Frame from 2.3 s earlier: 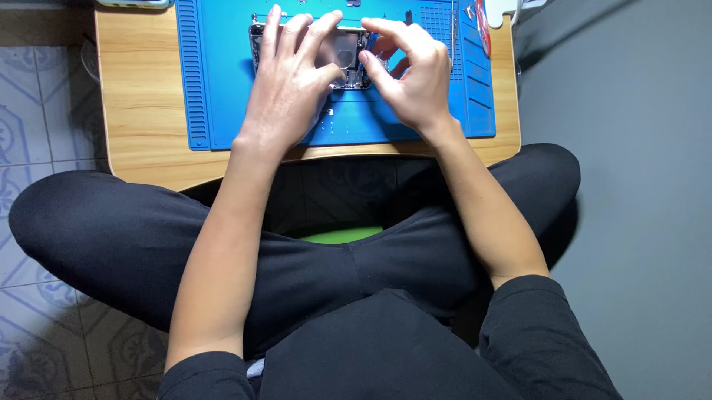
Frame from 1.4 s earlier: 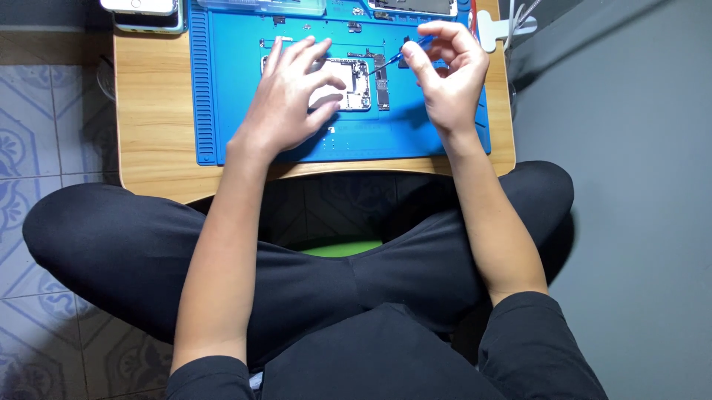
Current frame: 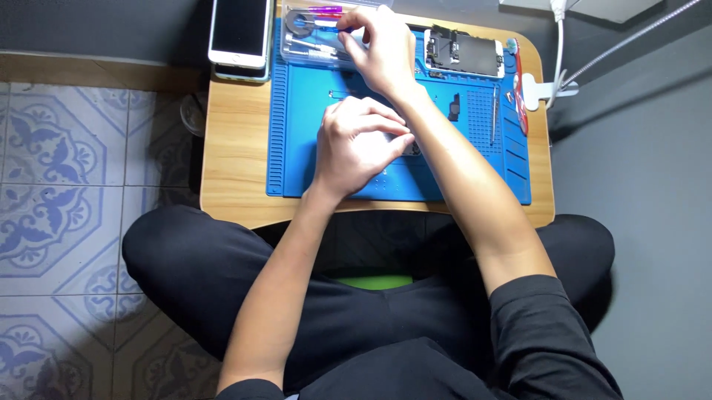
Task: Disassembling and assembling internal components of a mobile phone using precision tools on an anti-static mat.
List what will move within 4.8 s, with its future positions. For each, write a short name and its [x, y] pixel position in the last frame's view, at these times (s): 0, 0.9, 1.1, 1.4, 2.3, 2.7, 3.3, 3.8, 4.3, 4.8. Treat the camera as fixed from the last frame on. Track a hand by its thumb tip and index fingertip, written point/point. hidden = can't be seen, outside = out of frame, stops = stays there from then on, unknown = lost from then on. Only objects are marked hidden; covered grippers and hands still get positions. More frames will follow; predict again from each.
blue precision screwdriver: [328, 23] [333, 41] stops
metal tweezers: [494, 114] [501, 120] [503, 121] [506, 123] [497, 124] [490, 124] [482, 122] [480, 122] [535, 85] [518, 88]
left hand: [412, 134]/[405, 134] [415, 138]/[410, 139] [415, 141]/[410, 141] [416, 141]/[412, 142] [425, 144]/[421, 143] [426, 146]/[422, 146] [426, 151]/[425, 148] [427, 152]/[425, 145] [405, 146]/[415, 138] [403, 146]/[410, 137]
right hand: [342, 35]/[341, 25] [490, 95]/[493, 92] [493, 106]/[492, 102] [505, 96]/[493, 100] [474, 124]/[471, 126] [470, 124]/[462, 126] [464, 120]/[457, 125] [463, 121]/[457, 126] [521, 79]/[519, 98] [502, 81]/[502, 93]

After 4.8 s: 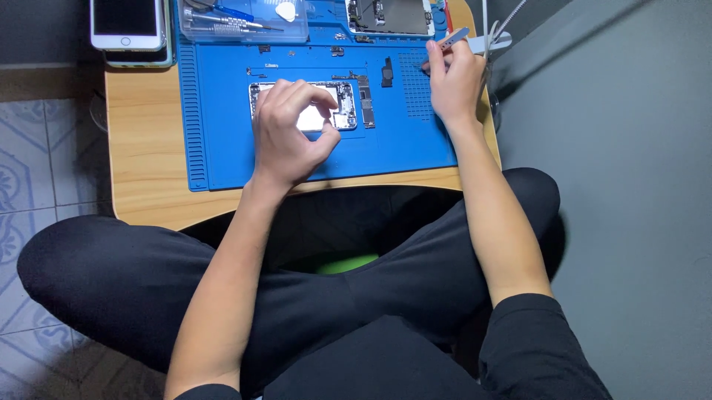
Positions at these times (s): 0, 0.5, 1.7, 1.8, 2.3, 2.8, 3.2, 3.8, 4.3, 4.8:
blue precision screwdriver: [243, 16] [243, 16] [243, 16] [243, 16] [243, 16] [243, 16] [232, 14] [371, 17] [356, 102] [340, 91]
metal tweezers: [445, 46] [448, 47] hidden hidden hidden [424, 73] stops
left hand: [328, 121]/[333, 110] [326, 117]/[330, 107] [318, 126]/[315, 119] [318, 127]/[315, 120] [322, 129]/[322, 119] [315, 130]/[327, 127] [310, 124]/[323, 129] [321, 130]/[323, 126] [319, 127]/[322, 124] [319, 118]/[324, 126]
right hand: [429, 40]/[432, 54] [432, 40]/[435, 55] [428, 77]/[424, 58] [427, 76]/[424, 59] [417, 54]/[414, 46] [271, 10]/[274, 7] [245, 12]/[252, 11] [362, 22]/[370, 11] [351, 110]/[362, 97] [335, 95]/[346, 77]

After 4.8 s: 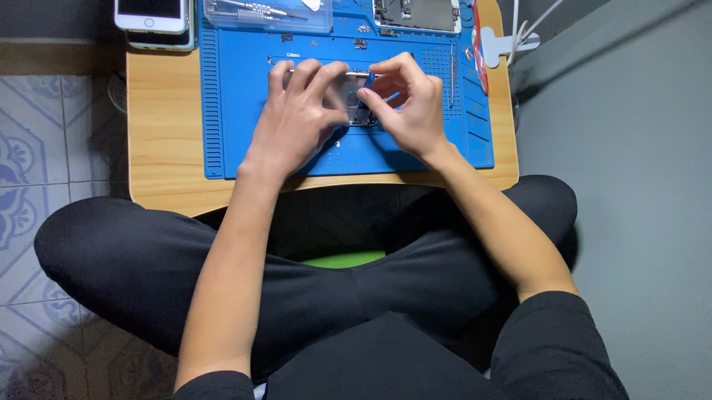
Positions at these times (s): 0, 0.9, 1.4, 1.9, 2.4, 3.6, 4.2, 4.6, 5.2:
right hand: [360, 92]/[372, 74] [356, 93]/[369, 78] [356, 94]/[369, 78] [351, 88]/[361, 78] [349, 84]/[355, 73] [353, 85]/[349, 72] stops

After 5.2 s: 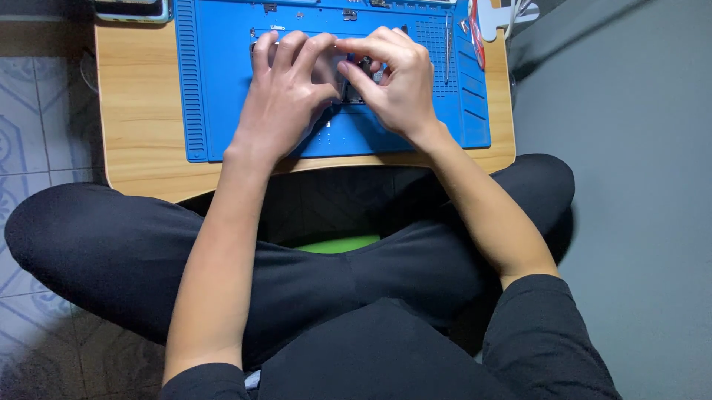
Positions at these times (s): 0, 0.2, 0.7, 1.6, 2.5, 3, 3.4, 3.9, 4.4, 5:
right hand: [340, 64]/[337, 41] [347, 62]/[339, 40] [343, 65]/[338, 42] [349, 64]/[342, 41] [355, 65]/[350, 42] [354, 68]/[347, 45] [354, 68]/[348, 44] [351, 66]/[346, 43] [343, 61]/[350, 38] [339, 62]/[348, 47]

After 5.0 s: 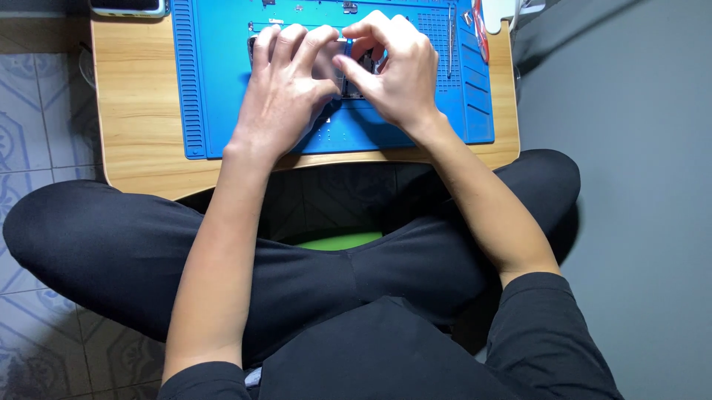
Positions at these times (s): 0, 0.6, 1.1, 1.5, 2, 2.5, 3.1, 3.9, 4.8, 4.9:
blue precision screwdriver: [347, 52] [345, 52] [347, 52] [345, 54] [352, 56] [353, 56] [390, 35] [380, 46] outside outside
left hand: [335, 86]/[331, 94] [334, 89]/[331, 96] [334, 88]/[330, 96] [333, 87]/[332, 93] [332, 84]/[330, 92] [332, 83]/[330, 94] [325, 93]/[334, 97] [349, 68]/[348, 69] [341, 73]/[340, 69] [338, 68]/[338, 64]
right hand: [337, 56]/[347, 40] [340, 57]/[340, 40] [341, 56]/[337, 33] [340, 58]/[335, 35] [343, 62]/[340, 36] [348, 57]/[347, 30] [397, 22]/[409, 13] [381, 37]/[395, 27] outside outside

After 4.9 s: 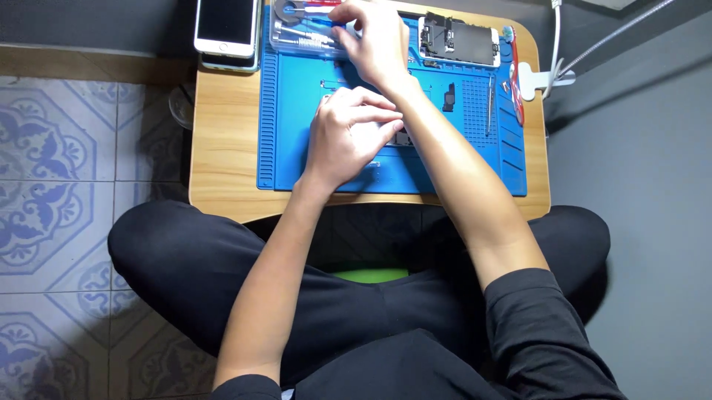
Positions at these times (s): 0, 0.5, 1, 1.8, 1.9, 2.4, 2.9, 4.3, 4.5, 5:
metal tweezers: [489, 106] hidden hidden [483, 100] [495, 93] [466, 111] [462, 113] [455, 111] [456, 111] [526, 80]
left hand: [400, 122]/[400, 119] [403, 123]/[401, 119] [406, 131]/[403, 126] [414, 134]/[413, 131] [411, 133]/[413, 130] [411, 130]/[411, 130] [412, 132]/[417, 130] [413, 135]/[413, 130] [413, 134]/[410, 130] [400, 110]/[398, 133]
right hand: [333, 27]/[335, 16] [409, 33]/[408, 28] [487, 93]/[488, 84] [471, 95]/[472, 80] [473, 95]/[461, 87] [448, 119]/[435, 119] [442, 121]/[437, 117] [435, 120]/[427, 119] [435, 118]/[429, 117] [506, 79]/[503, 84]

